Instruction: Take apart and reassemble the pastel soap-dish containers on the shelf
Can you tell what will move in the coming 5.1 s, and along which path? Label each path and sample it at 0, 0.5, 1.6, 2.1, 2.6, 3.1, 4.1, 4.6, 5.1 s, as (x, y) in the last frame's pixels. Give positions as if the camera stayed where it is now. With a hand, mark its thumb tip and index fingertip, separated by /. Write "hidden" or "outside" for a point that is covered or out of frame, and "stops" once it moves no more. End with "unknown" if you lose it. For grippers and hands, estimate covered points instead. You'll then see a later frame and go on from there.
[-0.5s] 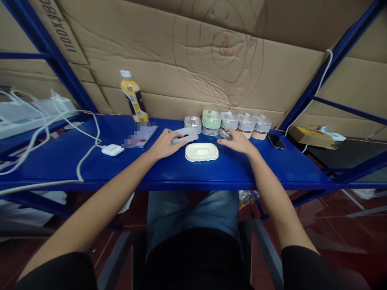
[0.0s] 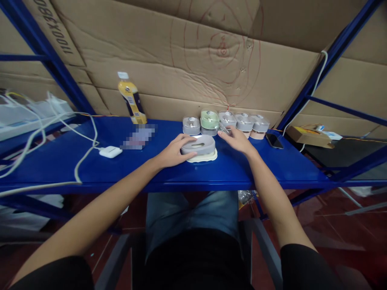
gray soap dish with clear lid: (191, 126) (191, 126) (191, 126) (191, 126) (195, 130) (181, 129) (167, 129) stops
gray soap dish with clear lid: (200, 147) (202, 149) (169, 132) (188, 113) (193, 117) (179, 116) (164, 116) stops
green soap dish with clear lid: (209, 119) (209, 119) (209, 119) (209, 119) (209, 119) (197, 118) (185, 117) stops
gray soap dish with clear lid: (209, 131) (209, 131) (209, 131) (209, 131) (209, 132) (197, 130) (185, 130) stops
gray soap dish with clear lid: (227, 119) (227, 119) (227, 119) (227, 119) (227, 121) (215, 119) (204, 118) stops
green soap dish with clear lid: (227, 132) (227, 132) (227, 132) (227, 132) (226, 133) (215, 132) (204, 131) stops
gray soap dish with clear lid: (244, 122) (244, 122) (244, 122) (244, 122) (244, 122) (233, 121) (222, 119) stops
peach soap dish with clear lid: (245, 134) (245, 134) (245, 134) (245, 134) (242, 134) (231, 133) (220, 133) stops
gray soap dish with clear lid: (260, 123) (260, 123) (260, 123) (264, 124) (260, 123) (248, 122) (238, 119) (244, 113) (212, 133)
peach soap dish with clear lid: (257, 135) (257, 135) (257, 135) (257, 135) (258, 135) (247, 134) (236, 129) stops
left hand: (196, 153)/(197, 141) (201, 164)/(198, 134) (178, 145)/(162, 129) (195, 121)/(177, 109) (191, 112)/(185, 114) (175, 113)/(171, 115) (255, 167)/(273, 198) unknown
right hand: (216, 133)/(221, 130) (200, 159)/(195, 139) (202, 147)/(204, 141) (244, 112)/(246, 111) (273, 112)/(267, 118) (254, 114)/(252, 120) (231, 126)/(247, 116) (238, 120)/(254, 111) (219, 144)/(216, 123)

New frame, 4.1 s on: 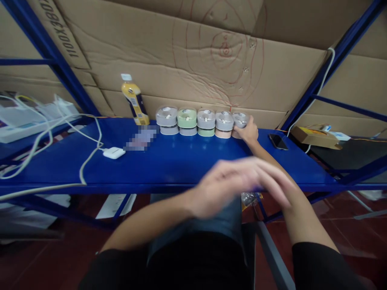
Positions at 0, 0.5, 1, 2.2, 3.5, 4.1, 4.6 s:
gray soap dish with clear lid: (240, 120) (247, 114) (213, 134) (205, 148) (202, 145) (206, 146) (227, 150)
right hand: (234, 127)/(250, 116) (241, 121)/(257, 112) (222, 145)/(218, 124) (218, 143)/(221, 131) (223, 142)/(224, 130) (205, 157)/(200, 137) (221, 154)/(222, 139)

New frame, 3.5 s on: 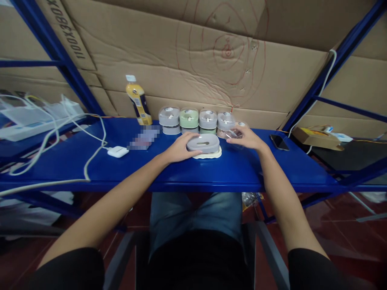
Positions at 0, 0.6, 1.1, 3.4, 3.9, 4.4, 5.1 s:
gray soap dish with clear lid: (204, 144) (208, 145) (229, 149) (255, 131) stops
peach soap dish with clear lid: (242, 127) (242, 127) (242, 127) (242, 142) (203, 146) (200, 144) (196, 147)
left hand: (202, 152)/(200, 137) (209, 158)/(204, 132) (206, 157)/(202, 136) unknown
right hand: (224, 141)/(226, 129) (207, 156)/(202, 136) (223, 154)/(223, 138) (237, 139)/(249, 136) (204, 155)/(207, 139) (199, 148)/(198, 130) (222, 153)/(221, 136)

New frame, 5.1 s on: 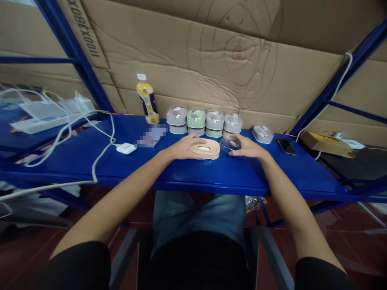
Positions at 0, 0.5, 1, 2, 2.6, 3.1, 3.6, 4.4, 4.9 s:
gray soap dish with clear lid: (233, 122) (233, 122) (233, 122) (233, 122) (233, 122) (233, 122) (233, 122) (231, 122) (242, 113)
peach soap dish with clear lid: (206, 148) (206, 146) (195, 139) (217, 150) (217, 151) (217, 152) (246, 144) (249, 137) (250, 133)
left hand: (205, 160)/(207, 144) (205, 151)/(205, 146) (196, 142)/(193, 140) (214, 165)/(214, 132) (214, 166)/(215, 133) (213, 165)/(214, 137) (210, 156)/(211, 141) (211, 156)/(212, 144) (211, 156)/(210, 141)
right hand: (228, 155)/(227, 138) (229, 156)/(227, 137) (233, 158)/(228, 143) (215, 160)/(208, 141) (215, 162)/(206, 144) (214, 162)/(208, 142) (245, 149)/(259, 141) (227, 127)/(240, 119) (237, 120)/(248, 114)

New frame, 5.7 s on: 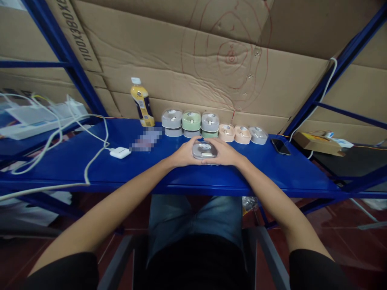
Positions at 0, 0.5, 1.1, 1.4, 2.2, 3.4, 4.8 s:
gray soap dish with clear lid: (204, 150) (207, 150) (196, 141) (206, 147) (206, 150) (258, 126) (260, 128)
peach soap dish with clear lid: (227, 132) (227, 132) (227, 132) (227, 132) (227, 132) (227, 132) (209, 149)
left hand: (206, 165)/(204, 138) (206, 158)/(206, 153) (195, 144)/(192, 144) (204, 154)/(202, 146) (207, 163)/(203, 138) (201, 147)/(197, 135) (207, 163)/(203, 136)
right hand: (202, 165)/(201, 141) (224, 134)/(226, 128) (219, 144)/(220, 140) (216, 147)/(216, 132) (205, 163)/(200, 141) (256, 125)/(271, 124) (206, 159)/(207, 138)

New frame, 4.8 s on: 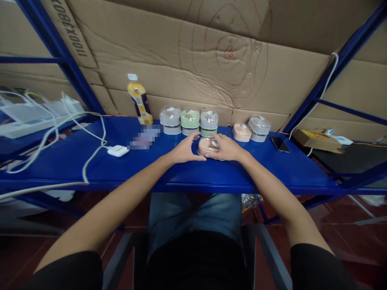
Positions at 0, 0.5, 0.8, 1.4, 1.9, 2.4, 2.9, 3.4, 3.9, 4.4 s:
gray soap dish with clear lid: (209, 120) (209, 120) (209, 120) (209, 120) (209, 120) (209, 120) (209, 120) (208, 118) (213, 114) (208, 148)
peach soap dish with clear lid: (207, 147) (209, 150) (204, 142) (209, 148) (209, 149) (214, 148) (227, 134) (223, 132) stops
left hand: (206, 161)/(202, 134) (206, 159)/(210, 151) (200, 147)/(200, 144) (204, 155)/(205, 149) (206, 163)/(205, 132) (201, 153)/(200, 135) (200, 151)/(200, 138) (200, 151)/(200, 139) (201, 150)/(199, 136) (202, 160)/(202, 135)
right hand: (205, 157)/(206, 136) (221, 134)/(225, 125) (221, 135)/(224, 126) (218, 145)/(218, 127) (207, 160)/(202, 139) (216, 159)/(211, 139) (230, 142)/(233, 133) (203, 119)/(218, 115) (210, 116)/(221, 111) (216, 161)/(208, 138)

